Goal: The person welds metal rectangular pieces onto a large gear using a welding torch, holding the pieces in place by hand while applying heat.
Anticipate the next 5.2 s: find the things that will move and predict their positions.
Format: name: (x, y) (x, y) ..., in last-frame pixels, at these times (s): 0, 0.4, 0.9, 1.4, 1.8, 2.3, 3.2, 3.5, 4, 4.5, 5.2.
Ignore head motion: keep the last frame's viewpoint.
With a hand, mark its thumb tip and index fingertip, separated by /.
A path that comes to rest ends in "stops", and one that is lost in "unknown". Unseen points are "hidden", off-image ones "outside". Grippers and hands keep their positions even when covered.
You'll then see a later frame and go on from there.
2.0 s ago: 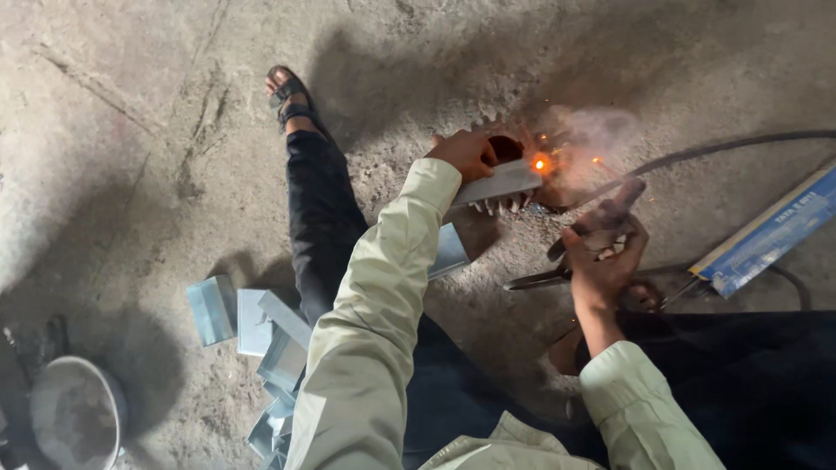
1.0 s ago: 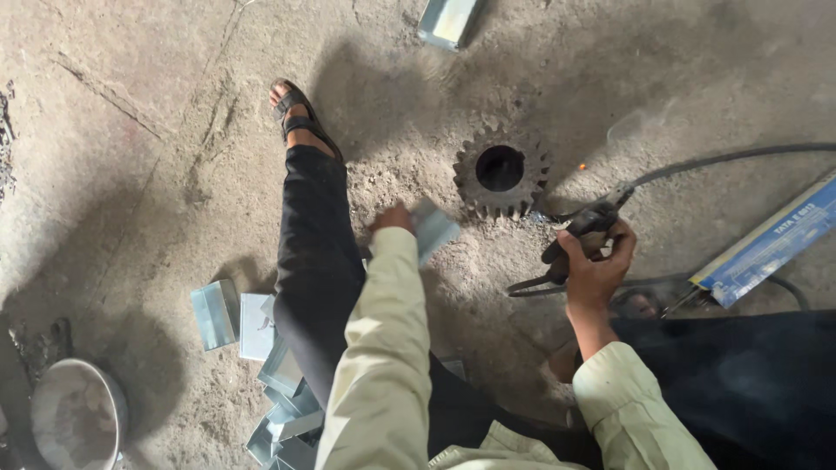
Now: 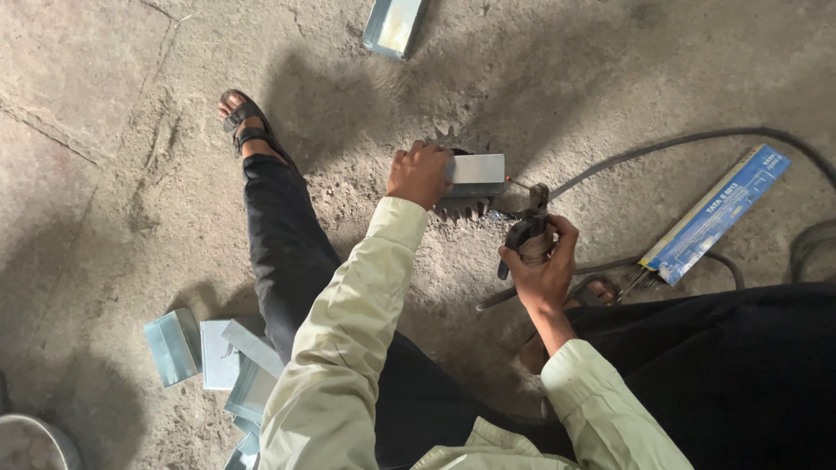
welding electrode holder: (526, 232) (531, 234) (532, 231) (526, 232) (531, 231) (535, 230) (504, 242) (508, 236) (517, 233) (527, 229) (529, 230)
rectangular sheet-metal box: (462, 175) (465, 176) (468, 178) (464, 179) (450, 174) (432, 168) (443, 179) (446, 176) (442, 177) (440, 177) (449, 184)
left hand: (447, 187)/(449, 165) (456, 180)/(450, 164) (457, 180)/(451, 169) (452, 184)/(446, 172) (448, 183)/(445, 160) (441, 169)/(421, 130) (400, 160)/(423, 129) (404, 157)/(417, 123) (403, 157)/(420, 125) (432, 173)/(444, 160) (422, 161)/(430, 145)
right hand: (505, 247)/(551, 218) (505, 250)/(544, 219) (507, 251)/(555, 220) (501, 250)/(535, 221) (508, 254)/(514, 241) (511, 246)/(562, 220) (482, 261)/(523, 223) (483, 259)/(510, 225) (485, 258)/(516, 220) (501, 245)/(548, 219) (504, 246)/(554, 219)

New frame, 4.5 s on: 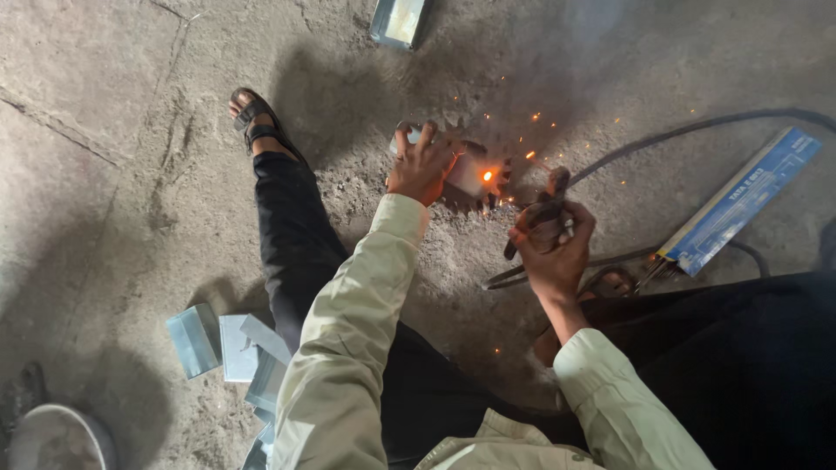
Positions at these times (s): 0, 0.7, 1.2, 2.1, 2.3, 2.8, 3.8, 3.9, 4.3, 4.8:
welding electrode holder: (541, 215) (543, 217) (540, 214) (537, 215) (539, 217) (551, 211) (520, 236) (522, 233) (526, 216) (525, 218)
rectangular sheet-metal box: (452, 163) (462, 171) (473, 166) (478, 165) (479, 164) (472, 167) (457, 161) (461, 159) stops
left hand: (444, 161)/(456, 147) (434, 149)/(442, 133) (456, 178)/(462, 168) (466, 177)/(467, 137) (465, 170)/(468, 139) (448, 157)/(438, 122) (445, 168)/(459, 139) (449, 168)/(457, 136) (439, 169)/(455, 136) (439, 156)/(443, 122)
right hand: (515, 232)/(563, 205) (517, 233)/(569, 205) (516, 230)/(563, 199) (510, 234)/(547, 196) (517, 232)/(540, 198) (520, 228)/(565, 196) (498, 250)/(545, 222) (498, 248)/(546, 220) (503, 234)/(547, 206) (504, 235)/(545, 205)

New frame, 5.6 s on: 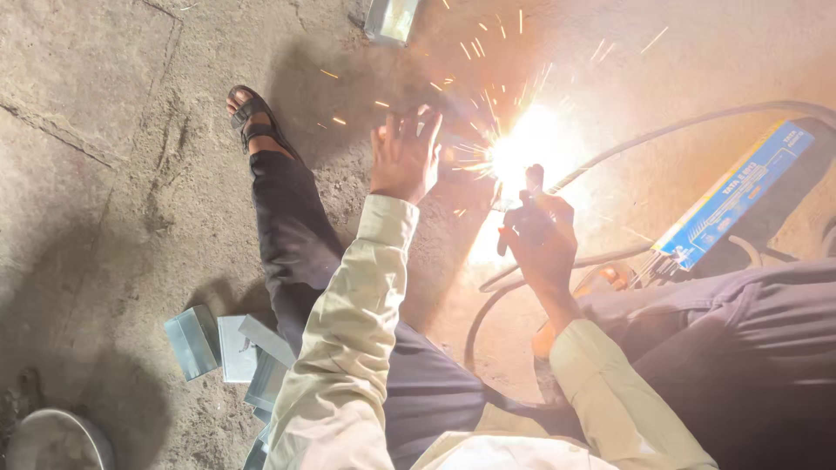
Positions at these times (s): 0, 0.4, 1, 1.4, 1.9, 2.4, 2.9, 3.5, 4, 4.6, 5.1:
welding electrode holder: (525, 213) (536, 215) (540, 212) (561, 234) (557, 214) (555, 245) (561, 251) (547, 226) stops
rectangular sheet-metal box: (460, 157) (463, 160) (464, 142) hidden hidden hidden outside hidden hidden hidden hidden
rectangular sheet-metal box: (266, 364) (266, 364) (266, 364) (266, 364) (266, 364) (249, 315) (449, 140) (473, 194) stops
left hand: (435, 148)/(436, 114) (434, 150)/(437, 116) (439, 133)/(450, 116) (313, 176)/(254, 134) (344, 371)/(302, 376) (256, 328)/(247, 324) (447, 182)/(421, 138) (465, 212)/(460, 158) (403, 157)/(388, 127) stops
right hand: (504, 229)/(525, 192) (513, 229)/(547, 197) (521, 222)/(564, 200) (573, 220)/(585, 210) (568, 204)/(543, 210) (569, 223)/(551, 238) (572, 251)/(571, 262) (515, 249)/(566, 209) stops

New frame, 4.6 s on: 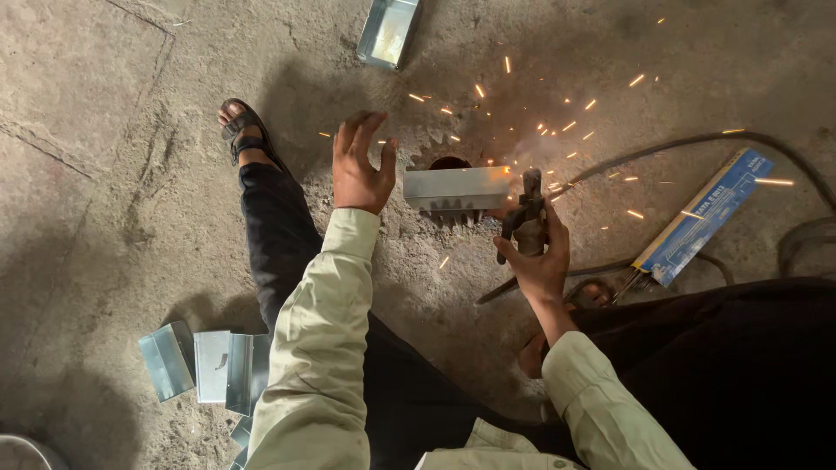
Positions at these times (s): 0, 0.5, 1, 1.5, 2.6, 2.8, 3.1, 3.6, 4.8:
welding electrode holder: (525, 217) (527, 217) (536, 219) (545, 221) (514, 239) stops
rectangular sheet-metal box: (456, 188) (456, 188) (456, 189) (457, 190) (445, 181) (446, 181) (447, 182) (454, 182) (446, 203)
left hand: (391, 142)/(381, 115) (392, 140)/(384, 113) (395, 139)/(387, 112) (468, 210)/(471, 165) (434, 185)/(440, 188) (435, 186)/(440, 188) (436, 186)/(441, 189) (443, 187)/(443, 191) (457, 196)/(466, 182)
right hand: (498, 243)/(545, 201) (500, 243)/(548, 201) (501, 239)/(524, 217) (515, 237)/(564, 213) (496, 258)/(535, 225) (496, 260)/(536, 226) (497, 258)/(535, 225) (503, 261)/(528, 218) (495, 254)/(539, 224)

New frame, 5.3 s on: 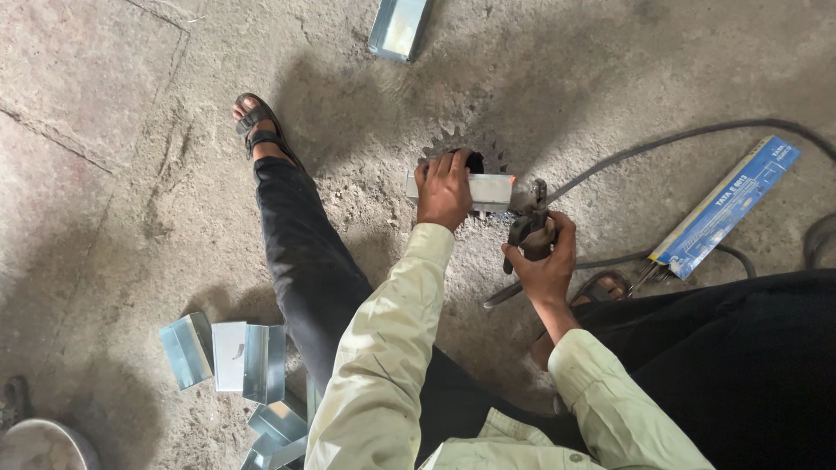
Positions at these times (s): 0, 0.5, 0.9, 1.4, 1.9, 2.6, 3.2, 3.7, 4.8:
welding electrode holder: (529, 227) (535, 228) (537, 231) (549, 223) (539, 226) (526, 231) (536, 226) (544, 222) (529, 226)
rectangular sheet-metal box: (460, 191) (469, 192) (470, 191) (475, 189) (457, 155) (460, 170) (458, 170) (456, 170) hidden
left hand: (464, 173)/(465, 149) (444, 158)/(450, 133) (439, 142)/(440, 124) (457, 169)/(457, 128) (455, 152)/(451, 147) (454, 169)/(457, 175) (431, 171)/(440, 179) (437, 167)/(446, 166) (227, 281)/(195, 266)
right hand: (505, 246)/(549, 215) (507, 247)/(539, 214) (516, 249)/(534, 215) (520, 240)/(567, 211) (512, 247)/(562, 217) (502, 251)/(543, 217) (511, 250)/(541, 212) (517, 243)/(563, 213) (512, 240)/(555, 216)

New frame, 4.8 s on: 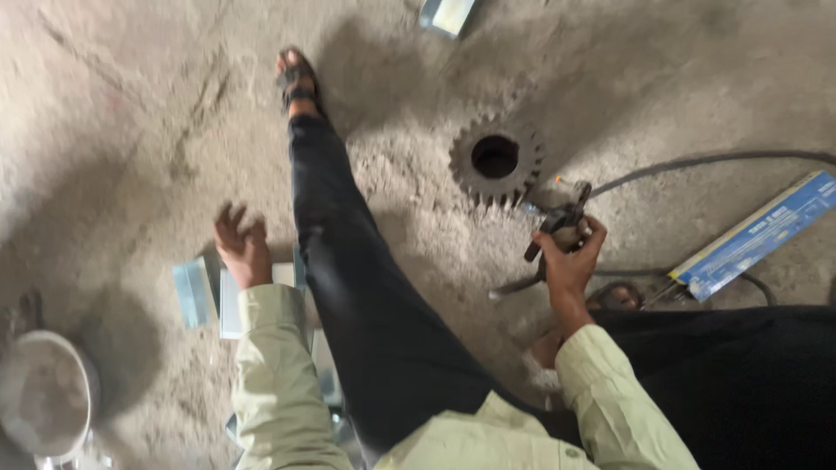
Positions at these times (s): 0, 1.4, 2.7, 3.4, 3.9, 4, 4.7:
welding electrode holder: (559, 223) (584, 236) (569, 236) (576, 238) (586, 238) (581, 236) (571, 239)
rectangular sheet-metal box: hidden (318, 148) (516, 176) (523, 178) stops
left hand: (257, 222)/(229, 203) (326, 160)/(290, 161) (503, 189)/(513, 155) (509, 188)/(516, 153) (488, 163)/(490, 114) (474, 145)/(473, 104) (476, 149)/(481, 115)
right hand: (540, 234)/(588, 218) (571, 236)/(599, 226) (547, 249)/(594, 222) (555, 248)/(578, 222) (560, 251)/(598, 228) (558, 250)/(598, 226) (546, 251)/(582, 224)

